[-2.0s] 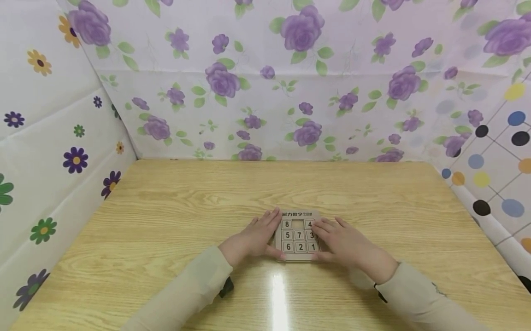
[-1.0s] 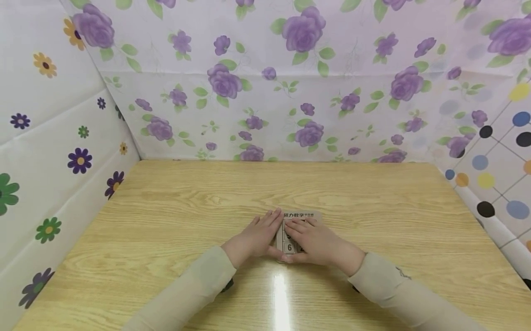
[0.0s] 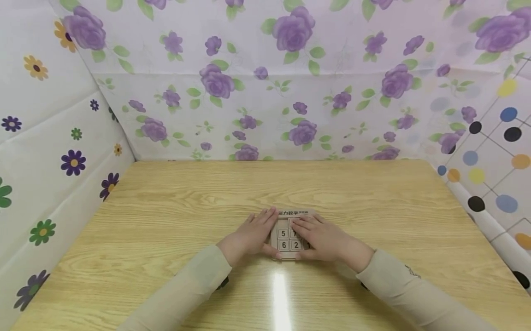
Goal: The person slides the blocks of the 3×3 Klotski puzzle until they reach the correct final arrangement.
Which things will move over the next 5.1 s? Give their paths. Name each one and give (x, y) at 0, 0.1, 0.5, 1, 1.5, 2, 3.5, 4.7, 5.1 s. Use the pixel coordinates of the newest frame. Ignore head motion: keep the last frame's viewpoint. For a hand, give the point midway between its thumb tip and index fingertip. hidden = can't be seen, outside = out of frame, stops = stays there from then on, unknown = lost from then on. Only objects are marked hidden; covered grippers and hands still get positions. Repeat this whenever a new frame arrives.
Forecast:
wooden number 5 tile: (283, 234) (283, 234) (284, 234) (283, 225) stops
wooden number 6 tile: (284, 246) (284, 246) (284, 246) (284, 246) (284, 246) (284, 244) (283, 234) stops
wooden number 2 tile: (296, 246) (296, 246) (296, 246) (296, 246) hidden hidden (295, 245) (283, 245) (283, 245)
right hand: (289, 238) (289, 240) (284, 252) (282, 242) (282, 251) (284, 264) (295, 263) (287, 261) (302, 257)

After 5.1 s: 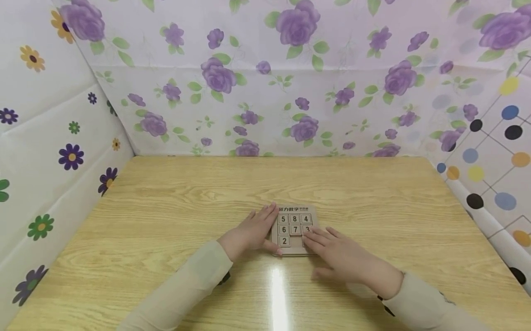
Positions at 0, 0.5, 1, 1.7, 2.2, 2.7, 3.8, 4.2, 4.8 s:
wooden number 3 tile: (307, 230) (307, 230) (307, 230) (308, 230) (309, 234) (310, 241) stops
right hand: (304, 253) (305, 256) (297, 256) (305, 243) (306, 248) (307, 256) (302, 238) unknown

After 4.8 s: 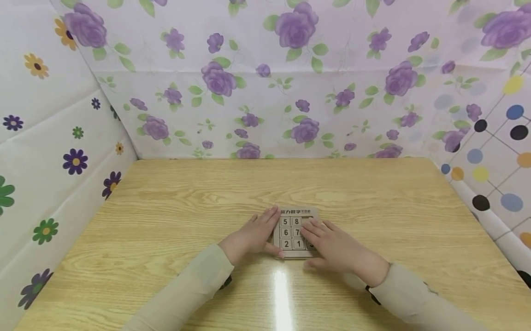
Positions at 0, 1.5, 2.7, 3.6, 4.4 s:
wooden number 8 tile: (296, 222) (301, 222) (307, 222) stops

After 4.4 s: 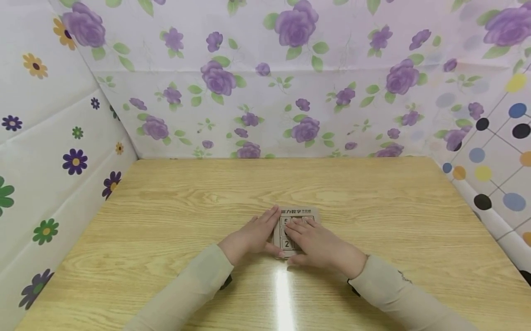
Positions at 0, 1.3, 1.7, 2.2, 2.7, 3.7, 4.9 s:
wooden number 6 tile: (286, 233) (286, 233) (286, 233) (286, 233) (286, 233) (284, 227) (284, 221)

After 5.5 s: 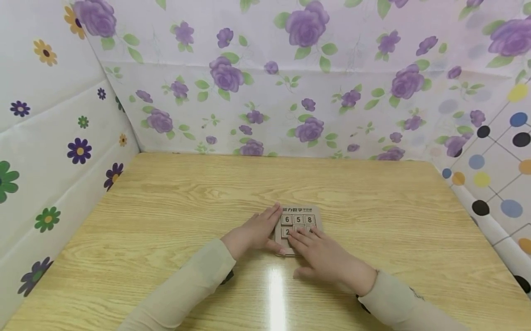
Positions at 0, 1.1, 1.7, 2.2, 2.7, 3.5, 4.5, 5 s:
wooden number 3 tile: hidden hidden hidden hidden (311, 242) (301, 240) stops
wooden number 4 tile: (311, 229) (311, 229) (311, 229) (311, 229) (311, 229) (311, 229) (312, 237) (312, 242)

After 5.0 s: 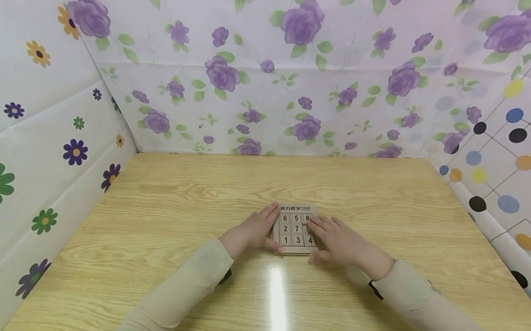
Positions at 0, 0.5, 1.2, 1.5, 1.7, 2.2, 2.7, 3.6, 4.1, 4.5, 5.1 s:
wooden number 8 tile: (308, 218) (308, 220) (309, 229) (309, 229) (309, 229) (309, 229) (309, 229) hidden hidden hidden hidden
wooden number 5 tile: (296, 218) (296, 218) (296, 218) (296, 218) (296, 218) (297, 218) (307, 218) hidden hidden hidden (307, 218)
wooden number 6 tile: (285, 218) (285, 218) (285, 218) (285, 218) (285, 218) (285, 218) (285, 218) (286, 218) (289, 217) (291, 218) (296, 218)
right hand: (304, 237) (300, 231) (302, 241) (300, 236) (295, 234) (291, 232) (301, 232) (282, 231) (283, 232) unknown

